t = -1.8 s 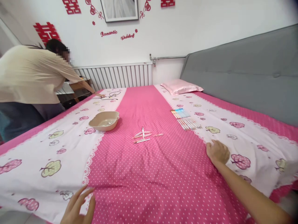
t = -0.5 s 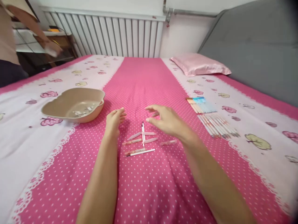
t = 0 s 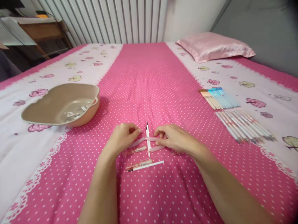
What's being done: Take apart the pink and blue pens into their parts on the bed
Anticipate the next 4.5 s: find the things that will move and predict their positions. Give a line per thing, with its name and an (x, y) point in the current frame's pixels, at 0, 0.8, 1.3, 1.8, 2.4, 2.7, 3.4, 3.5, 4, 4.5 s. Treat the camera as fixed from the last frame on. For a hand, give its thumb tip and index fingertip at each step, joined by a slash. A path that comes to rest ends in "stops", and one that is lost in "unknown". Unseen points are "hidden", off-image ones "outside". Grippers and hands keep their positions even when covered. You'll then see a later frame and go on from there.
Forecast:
translucent pen grip section: (137, 142) (126, 115) (129, 111) (135, 110) (139, 117) (140, 119) (142, 120) (144, 120) (149, 120) (128, 115)
white pen refill: (148, 136) (148, 136) (149, 129) (159, 112) (170, 113) (169, 113) (164, 114) (163, 114) (154, 115) (128, 109)
left hand: (141, 130)/(139, 135) (131, 115)/(127, 113) (134, 114)/(133, 113) (138, 114)/(137, 108) (138, 120)/(141, 115) (139, 121)/(144, 117) (141, 123)/(147, 118) (144, 123)/(149, 118) (151, 124)/(156, 120) (131, 119)/(132, 115)
right hand: (156, 141)/(156, 140) (151, 137)/(145, 138) (152, 131)/(148, 133) (161, 116)/(156, 109) (172, 113)/(174, 96) (174, 114)/(188, 93) (167, 115)/(175, 98) (167, 115)/(173, 98) (159, 116)/(162, 93) (152, 129)/(144, 124)

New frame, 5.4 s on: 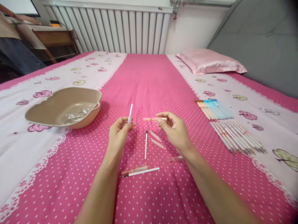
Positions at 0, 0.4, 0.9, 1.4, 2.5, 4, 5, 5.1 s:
translucent pen grip section: (129, 120) (136, 125) (137, 126) (137, 126) (144, 127) (143, 140) (146, 143) (145, 143)
white pen refill: (130, 114) (141, 121) (142, 123) (142, 123) (150, 124) hidden hidden hidden
pink printed pen barrel: (154, 119) (164, 112) (163, 114) (163, 114) (163, 117) (157, 118) (157, 119) (155, 117)
left hand: (132, 124)/(133, 121) (138, 129)/(140, 126) (137, 130)/(142, 126) (137, 130)/(141, 126) (145, 131)/(149, 128) (148, 132)/(150, 142) (151, 136)/(154, 141) (150, 134)/(154, 140)
right hand: (158, 119)/(156, 116) (170, 111)/(169, 112) (169, 112)/(168, 114) (169, 111)/(168, 113) (156, 119)/(156, 115) (152, 125)/(151, 112) (153, 120)/(150, 115) (155, 119)/(149, 112)

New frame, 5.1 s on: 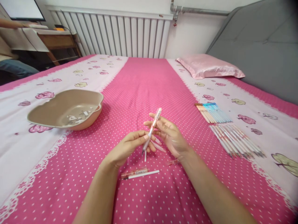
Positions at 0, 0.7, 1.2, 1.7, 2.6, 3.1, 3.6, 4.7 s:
right hand: (156, 122)/(150, 114) (152, 129)/(150, 117) (150, 131)/(151, 118) (152, 128)/(150, 117) (154, 126)/(151, 117) (152, 131)/(150, 118) (154, 126)/(148, 116) (152, 129)/(146, 115)

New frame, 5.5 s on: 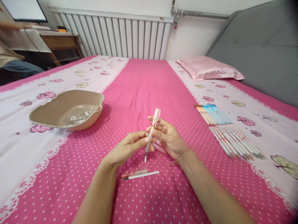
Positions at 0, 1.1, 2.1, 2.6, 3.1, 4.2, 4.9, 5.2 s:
translucent pen grip section: (149, 146) (148, 143) (172, 129) (281, 150) (281, 152) (262, 146) stops
pink printed pen barrel: (155, 120) (152, 117) (157, 111) (275, 133) (273, 134) (250, 132) stops
left hand: (151, 140)/(155, 145) (155, 139)/(151, 137) (111, 145)/(110, 135) (103, 177)/(99, 160) (108, 173)/(105, 162) (111, 169)/(106, 158) (111, 171)/(105, 159) (111, 172)/(106, 160)
right hand: (152, 132)/(150, 119) (149, 131)/(150, 118) (181, 138)/(176, 132) (292, 158)/(278, 150) (291, 162)/(284, 159) (271, 152)/(266, 150) (274, 155)/(266, 151) (277, 156)/(268, 152)

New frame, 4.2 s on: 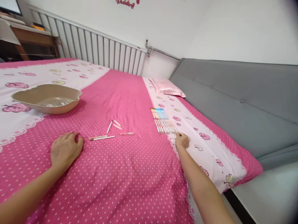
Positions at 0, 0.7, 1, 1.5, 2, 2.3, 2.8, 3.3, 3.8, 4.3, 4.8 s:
left hand: (81, 137)/(78, 134) (81, 138)/(77, 134) (81, 138)/(78, 135) (80, 142)/(78, 137) (81, 147)/(77, 138) (85, 146)/(82, 137) (89, 145)/(89, 135) (98, 148)/(103, 139) (95, 151)/(101, 144) (94, 149)/(100, 145) (92, 147)/(98, 142)
right hand: (178, 133)/(178, 133) (178, 134)/(178, 134) (179, 134)/(178, 134) (183, 144)/(191, 145) (184, 156)/(194, 157) (175, 157)/(187, 160) (174, 158)/(182, 159) stops

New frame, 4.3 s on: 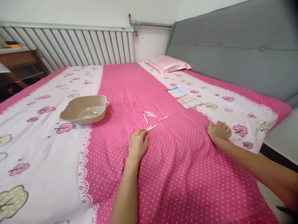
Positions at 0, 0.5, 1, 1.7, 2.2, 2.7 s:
left hand: (147, 135)/(148, 131) (144, 134)/(146, 130) (140, 134)/(141, 131) (140, 133)/(139, 132) (140, 132)/(139, 132) (142, 132)/(141, 131)

